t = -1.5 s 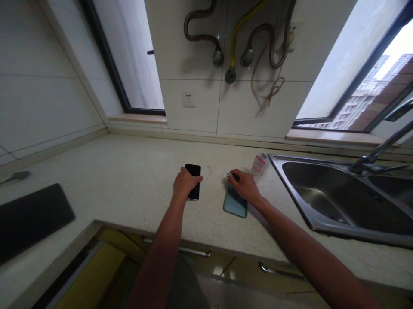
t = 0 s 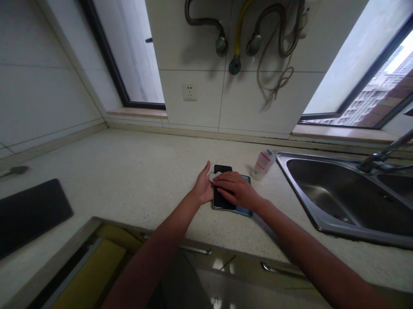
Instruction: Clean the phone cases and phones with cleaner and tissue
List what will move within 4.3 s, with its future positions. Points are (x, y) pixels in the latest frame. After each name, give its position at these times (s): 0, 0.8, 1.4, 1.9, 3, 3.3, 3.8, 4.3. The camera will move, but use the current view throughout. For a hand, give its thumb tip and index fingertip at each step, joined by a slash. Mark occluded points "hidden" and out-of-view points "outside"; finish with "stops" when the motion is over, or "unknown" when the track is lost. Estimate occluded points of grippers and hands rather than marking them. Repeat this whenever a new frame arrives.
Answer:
white smartphone with black screen: (223, 188) (218, 177) (215, 179) (222, 188) (218, 181) (220, 183) (220, 185) (212, 177)
small folded white tissue: (213, 177) (206, 190) (218, 175) (230, 165) (222, 172) (226, 165) (226, 165) (219, 181)
left hand: (210, 162)/(228, 169) (201, 161)/(223, 164) (198, 159)/(218, 160) (208, 161)/(229, 165) (205, 160)/(223, 163) (208, 160)/(227, 164) (212, 162)/(226, 166) (203, 159)/(214, 161)
right hand: (219, 190)/(212, 183) (215, 200)/(206, 197) (226, 181)/(218, 180) (233, 171)/(228, 169) (226, 180)/(221, 180) (230, 173)/(225, 169) (231, 173)/(225, 169) (226, 188)/(223, 189)

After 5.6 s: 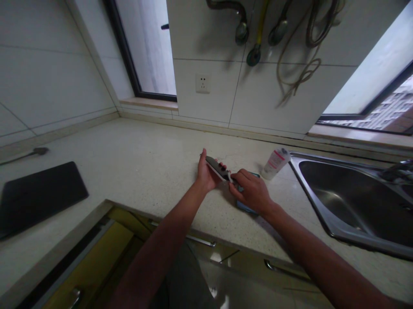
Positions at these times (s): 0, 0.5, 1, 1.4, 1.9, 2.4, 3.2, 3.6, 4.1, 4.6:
white smartphone with black screen: (219, 170) (219, 165) (217, 167) (219, 169) (226, 175) (225, 173) (228, 179) (231, 183) stops
small folded white tissue: (230, 177) (233, 174) (236, 171) (230, 172) (238, 168) (218, 184) (236, 166) (240, 160) (237, 159) (234, 158)
left hand: (203, 150)/(216, 161) (208, 151)/(213, 149) (201, 150)/(212, 150) (201, 150)/(218, 152) (209, 152)/(232, 156) (210, 153)/(234, 157) (213, 153)/(238, 158) (219, 155)/(243, 163) stops
right hand: (231, 183)/(229, 182) (231, 177)/(230, 177) (232, 173)/(238, 178) (232, 175)/(230, 175) (241, 169)/(236, 167) (222, 193)/(217, 187) (241, 171)/(234, 168) (246, 166)/(236, 160) (226, 184)/(213, 178) (242, 170)/(232, 162)

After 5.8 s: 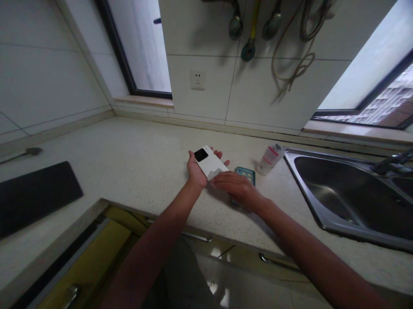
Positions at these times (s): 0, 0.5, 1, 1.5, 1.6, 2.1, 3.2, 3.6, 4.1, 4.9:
white smartphone with black screen: (211, 165) (209, 166) (218, 171) (224, 183) (224, 184) (222, 184) (217, 174) (220, 179) (222, 182) (218, 177)
teal phone case: (245, 178) (245, 178) (245, 178) (245, 178) (245, 178) (245, 178) (245, 178) (245, 178) (244, 189) (231, 178)
small folded white tissue: (213, 176) (221, 170) (222, 166) (231, 159) (229, 160) (218, 172) hidden hidden (266, 190) (266, 190)
left hand: (190, 151)/(210, 148) (187, 152)/(206, 149) (200, 150)/(222, 152) (217, 155)/(236, 162) (218, 155)/(236, 163) (212, 153)/(226, 163) (212, 149)/(222, 156) (225, 158)/(222, 163) (223, 166)/(219, 163) (217, 160)/(213, 156)
right hand: (222, 187)/(210, 189) (228, 175)/(227, 175) (230, 169)/(227, 168) (238, 161)/(233, 158) (235, 162)/(229, 158) (221, 175)/(214, 174) (249, 166)/(246, 161) (260, 182)/(261, 184) (248, 179)/(251, 182) (230, 167)/(232, 164)

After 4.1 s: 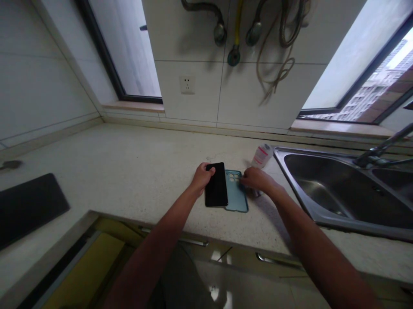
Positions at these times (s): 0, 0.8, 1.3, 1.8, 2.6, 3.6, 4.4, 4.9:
white smartphone with black screen: (216, 185) (212, 180) (213, 180) (214, 181) (214, 180) (214, 172) (208, 170) (208, 171)
teal phone case: (236, 191) (223, 181) (214, 180) (214, 180) (214, 180) (214, 173) (209, 170) (209, 171)
left hand: (216, 169)/(213, 165) (210, 163)/(205, 159) (208, 161)/(198, 155) (208, 157)/(213, 161) (206, 156)/(207, 163) (211, 164)/(209, 162) (214, 158)/(203, 158) (216, 160)/(202, 157)
right hand: (241, 180)/(244, 182) (223, 169)/(224, 166) (218, 174)/(219, 167) (217, 173)/(217, 166) (213, 187)/(214, 167) (212, 182)/(214, 175) (211, 192)/(210, 170) (209, 194)/(210, 171)

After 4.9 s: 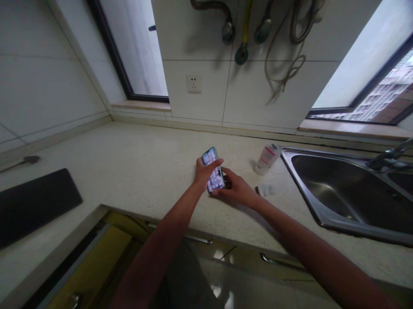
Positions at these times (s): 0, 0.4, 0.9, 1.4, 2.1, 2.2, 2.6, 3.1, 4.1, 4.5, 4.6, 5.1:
white smartphone with black screen: (214, 170) (209, 173) (209, 176) (210, 177) (206, 178) (206, 178) (208, 178) (210, 169) (211, 172) (209, 172) (210, 169) (214, 164)
teal phone case: (214, 170) (209, 174) (209, 177) (210, 178) (206, 179) (206, 179) (209, 179) (211, 169) (212, 172) (211, 172) (212, 169) (216, 164)
small folded white tissue: (265, 190) (265, 190) (255, 183) (235, 174) (227, 173) (227, 173) (227, 173) (227, 173) (227, 173) (227, 173) hidden hidden
left hand: (222, 159)/(208, 156) (218, 169)/(200, 154) (216, 173)/(201, 159) (217, 171)/(203, 161) (196, 168)/(193, 177) (196, 168)/(194, 177) (218, 182)/(202, 171) (221, 169)/(202, 158) (208, 161)/(205, 157) (205, 158)/(206, 159) (208, 158)/(207, 159) (227, 175)/(212, 156)
right hand: (214, 192)/(216, 169) (236, 170)/(238, 169) (258, 194)/(256, 186) (242, 177)/(234, 175) (239, 193)/(247, 193) (239, 194)/(247, 195) (225, 193)/(236, 195) (213, 188)/(213, 187) (218, 192)/(215, 185) (218, 192)/(217, 185) (219, 189)/(219, 183) (223, 184)/(225, 180)

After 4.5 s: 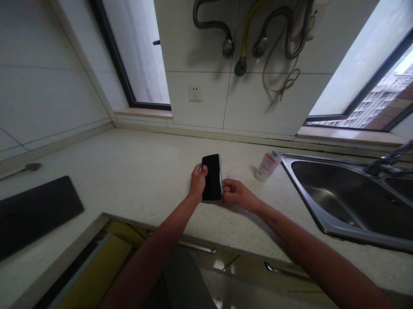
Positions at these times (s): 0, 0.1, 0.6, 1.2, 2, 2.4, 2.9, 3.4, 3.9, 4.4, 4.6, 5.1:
white smartphone with black screen: (212, 179) (213, 176) (217, 171) (217, 170) (223, 174) (226, 177) (227, 181) (226, 182) (217, 172) stops
teal phone case: (214, 179) (215, 176) (219, 171) (219, 170) (225, 176) (227, 179) (229, 183) (227, 184) (221, 173) (222, 172) stops
left hand: (208, 165)/(208, 166) (211, 165)/(209, 165) (230, 182)/(214, 163) (230, 183)/(218, 166) (229, 189)/(219, 161) (230, 195)/(220, 162) (226, 200)/(223, 166) (231, 199)/(224, 168) (226, 178)/(214, 164) (228, 183)/(216, 165) (228, 188)/(218, 166) (227, 189)/(217, 165)
right hand: (221, 199)/(220, 192) (222, 196)/(222, 190) (226, 191)/(228, 187) (227, 189)/(229, 180) (235, 170)/(234, 164) (237, 171)/(237, 171) (240, 175)/(238, 173) (241, 171)/(238, 171) (222, 191)/(219, 185) (223, 193)/(222, 190) (224, 192)/(226, 192) (224, 191)/(221, 190)

